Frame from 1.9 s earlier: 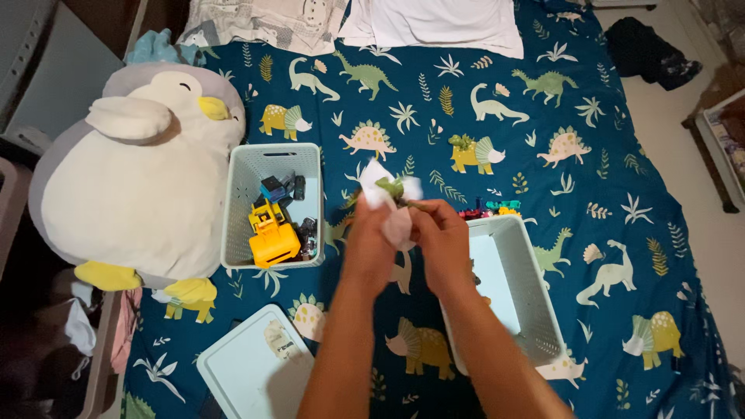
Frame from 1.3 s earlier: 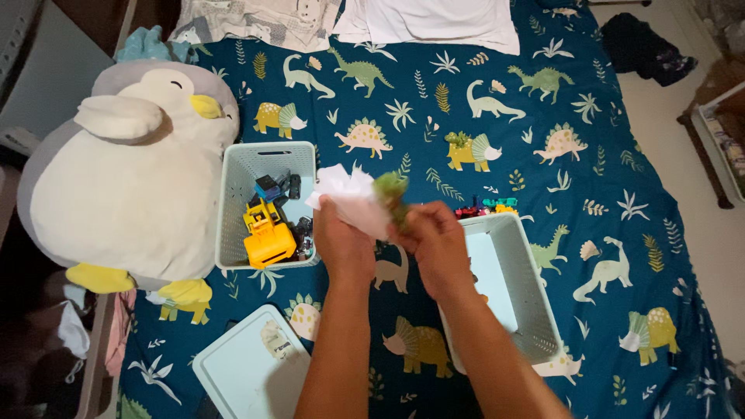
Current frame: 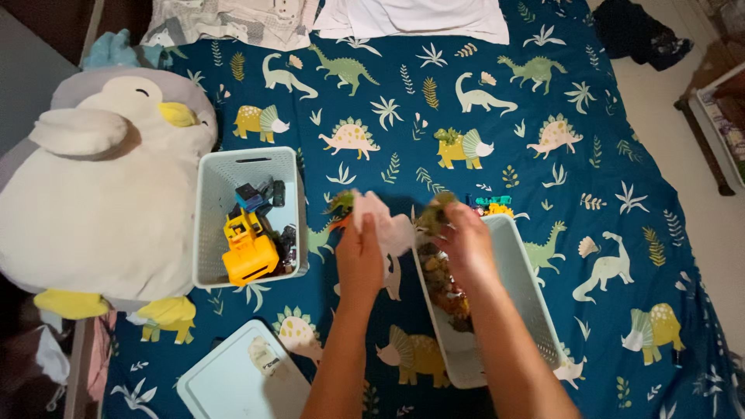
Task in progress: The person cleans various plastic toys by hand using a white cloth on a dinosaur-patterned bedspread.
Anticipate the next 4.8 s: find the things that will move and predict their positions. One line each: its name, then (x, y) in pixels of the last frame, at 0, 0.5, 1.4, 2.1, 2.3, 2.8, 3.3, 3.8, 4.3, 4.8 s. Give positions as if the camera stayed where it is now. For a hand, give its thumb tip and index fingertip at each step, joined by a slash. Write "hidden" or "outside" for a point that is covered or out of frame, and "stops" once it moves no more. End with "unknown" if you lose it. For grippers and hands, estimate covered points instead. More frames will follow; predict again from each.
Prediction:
white cloth: (384, 223) (376, 232) (359, 252) (353, 269) (352, 271) (352, 268) (356, 267) (373, 249) (413, 229) (436, 237)
olive green toy dinosaur: (434, 215) (448, 273) hidden hidden hidden hidden hidden hidden hidden hidden
small green toy dinosaur: (447, 136) (447, 136) (447, 136) (444, 133) (444, 134) (437, 146) (436, 184) (442, 171) (449, 222) hidden
left hand: (368, 218)/(359, 202) (356, 225)/(366, 219) (342, 248)/(349, 242) (333, 269)/(338, 260) (332, 271)/(337, 261) (331, 270)/(335, 259) (334, 271)/(339, 258) (353, 251)/(366, 245) (386, 234)/(411, 222) (434, 247)/(424, 231)
right hand: (453, 207)/(443, 205) (458, 277)/(462, 275) (448, 159)/(456, 141) (442, 159)/(444, 122) (443, 154)/(444, 120) (434, 166)/(431, 148) (442, 198)/(444, 186) (435, 179)/(442, 178) (442, 229)/(435, 218) (439, 270)/(435, 259)

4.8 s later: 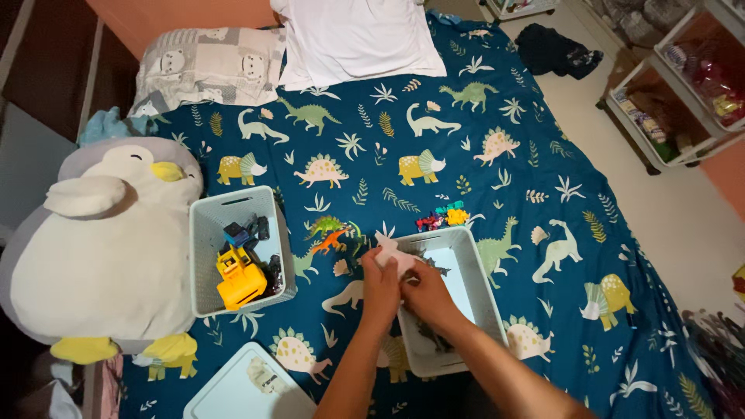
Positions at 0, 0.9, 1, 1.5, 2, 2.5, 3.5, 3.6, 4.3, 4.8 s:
white cloth: (392, 253) (376, 248) (371, 244) (379, 258) (381, 269) (397, 277) (376, 247) (378, 257) (350, 254) (310, 273)
small green toy dinosaur: hidden hidden hidden (365, 242) (398, 235) (380, 229) (397, 235) (396, 233) (381, 240) (423, 279)
left hand: (391, 261)/(383, 250) (347, 238)/(362, 232) (342, 244)/(357, 236) (369, 248)/(381, 255) (368, 253)/(371, 252) (384, 242)/(378, 229) (375, 239)/(367, 219) (376, 242)/(375, 224) (319, 247)/(327, 244) (271, 262)/(280, 254)
right hand: (395, 280)/(392, 271) (380, 267)/(375, 261) (377, 271)/(375, 266) (380, 268)/(378, 249) (400, 248)/(402, 237) (381, 275)/(390, 244) (399, 241)/(395, 235) (396, 242)/(395, 235) (389, 251)/(392, 238) (428, 287)/(436, 276)

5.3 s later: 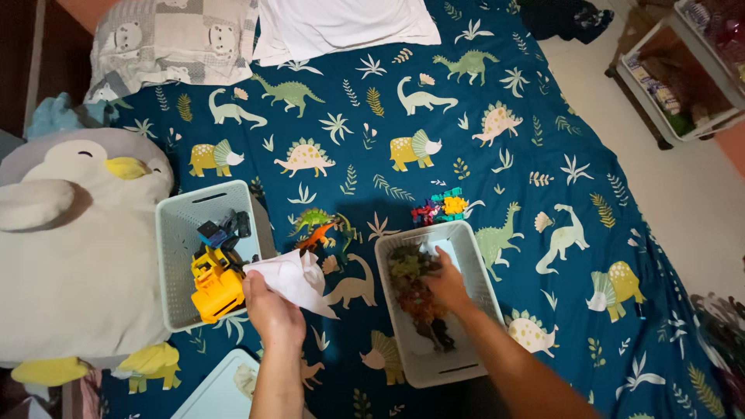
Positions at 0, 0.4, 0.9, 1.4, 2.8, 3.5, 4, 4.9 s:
white cloth: (292, 279) (358, 298) (385, 318) (429, 282) (385, 280) (368, 266) (373, 260) (379, 244)
pale blue perforated basket: (440, 304) (439, 302) (445, 300) (521, 254) (561, 213) stops
red and blue toy robot: (421, 214) (421, 214) (421, 214) (421, 214) (421, 214) (426, 222) (390, 237) (400, 280)
left hand: (250, 273)/(261, 265) (335, 271)/(351, 275) (376, 287)/(373, 286) (413, 254)/(422, 259) (366, 260)/(378, 259) (348, 244)/(359, 245) (357, 234)/(370, 238) (381, 253)/(332, 238)
right hand: (428, 279)/(437, 249) (471, 278)/(489, 244) (476, 276)/(483, 274) (553, 235)/(558, 239) (459, 198)/(456, 190) (431, 241)/(439, 233) (398, 262)/(393, 257) (389, 283)/(387, 273)

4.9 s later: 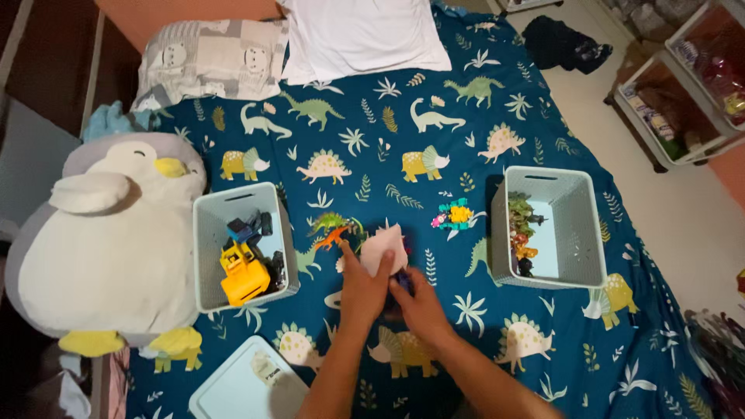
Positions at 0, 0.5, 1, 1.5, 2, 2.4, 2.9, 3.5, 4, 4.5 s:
white cloth: (384, 250) (374, 254) (392, 249) (371, 236) (367, 207) (363, 189) (350, 197) (356, 201) (339, 200) (328, 186)
red and blue toy robot: (402, 279) (394, 299) (392, 312) (389, 280) (390, 238) (383, 229) (367, 248) (382, 188) (360, 201) (380, 211)
left hand: (386, 257)/(343, 243) (373, 263)/(380, 255) (389, 244)/(378, 261) (369, 235)/(380, 232) (369, 213)/(366, 199) (360, 186)/(355, 175) (345, 190)/(343, 180) (374, 214)/(350, 197) (346, 200)/(346, 199) (335, 200)/(337, 197)
right hand: (392, 284)/(391, 275) (390, 299)/(382, 282) (385, 284)/(375, 273) (385, 262)/(375, 250) (381, 223)/(368, 224) (375, 197)/(363, 202) (357, 227)/(349, 227) (382, 189)/(352, 200) (367, 202)/(341, 211) (372, 204)/(364, 202)

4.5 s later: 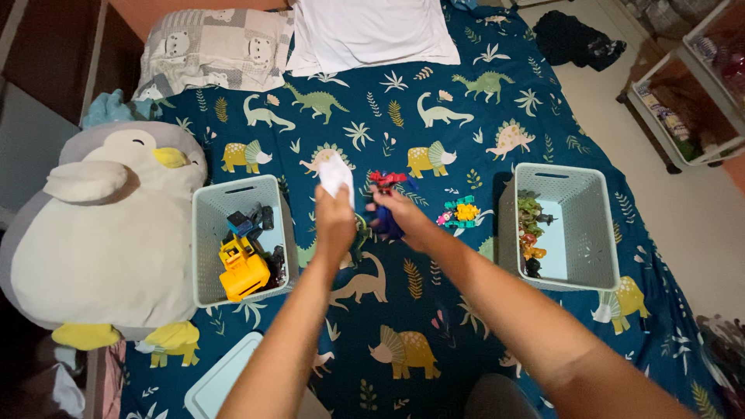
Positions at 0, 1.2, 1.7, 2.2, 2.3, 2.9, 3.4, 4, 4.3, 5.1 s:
white cloth: (334, 176) (357, 186) (355, 180) (339, 190) (332, 194) (346, 189) (344, 191) (356, 195) (337, 208) (352, 260)
red and blue toy robot: (388, 203) (374, 205) (374, 194) (364, 194) (370, 195) (382, 195) (388, 204) (382, 207) (390, 206) (446, 268)
left hand: (341, 190)/(343, 187) (358, 183)/(358, 173) (366, 185)/(361, 176) (335, 183)/(348, 190) (318, 185)/(329, 185) (336, 183)/(350, 176) (335, 184)/(349, 177) (359, 187)/(369, 197) (326, 194)/(343, 208) (357, 259)/(343, 258)
right hand: (379, 195)/(371, 193) (367, 224)/(379, 203) (372, 214)/(387, 197) (364, 222)/(380, 195) (362, 221)/(372, 196) (391, 194)/(383, 182) (401, 204)/(386, 189) (396, 203)/(375, 195) (399, 208)/(387, 198) (448, 274)/(458, 268)

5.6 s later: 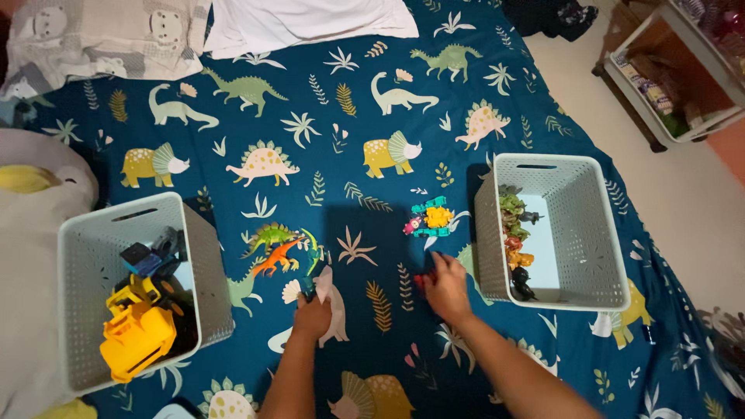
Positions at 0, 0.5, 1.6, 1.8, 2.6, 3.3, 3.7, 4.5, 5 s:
white cloth: (325, 283) (321, 280) (302, 257) (297, 258) (264, 200) (291, 225) (259, 211) (244, 213) (273, 219)
red and blue toy robot: (424, 280) hidden (419, 300) (419, 300) (419, 300) (419, 300) (419, 300) (419, 300) hidden
teal long-necked toy dinosaur: (313, 256) (313, 256) (315, 225) (307, 220) (295, 195) (275, 208) (289, 263) (275, 258) (295, 203)
left hand: (328, 299)/(319, 290) (318, 283)/(320, 278) (286, 256)/(293, 248) (282, 261)/(291, 251) (269, 213)/(262, 206) (282, 225)/(278, 229) (255, 210)/(255, 194) (232, 213)/(254, 214) (251, 213)/(263, 198)
right hand: (426, 278)/(434, 254) (363, 267)/(361, 238) (316, 265)/(311, 223) (309, 261)/(298, 219) (288, 223)/(294, 208) (282, 256)/(279, 243) (287, 277)/(287, 262) (275, 274)/(272, 254) (288, 220)/(294, 217)

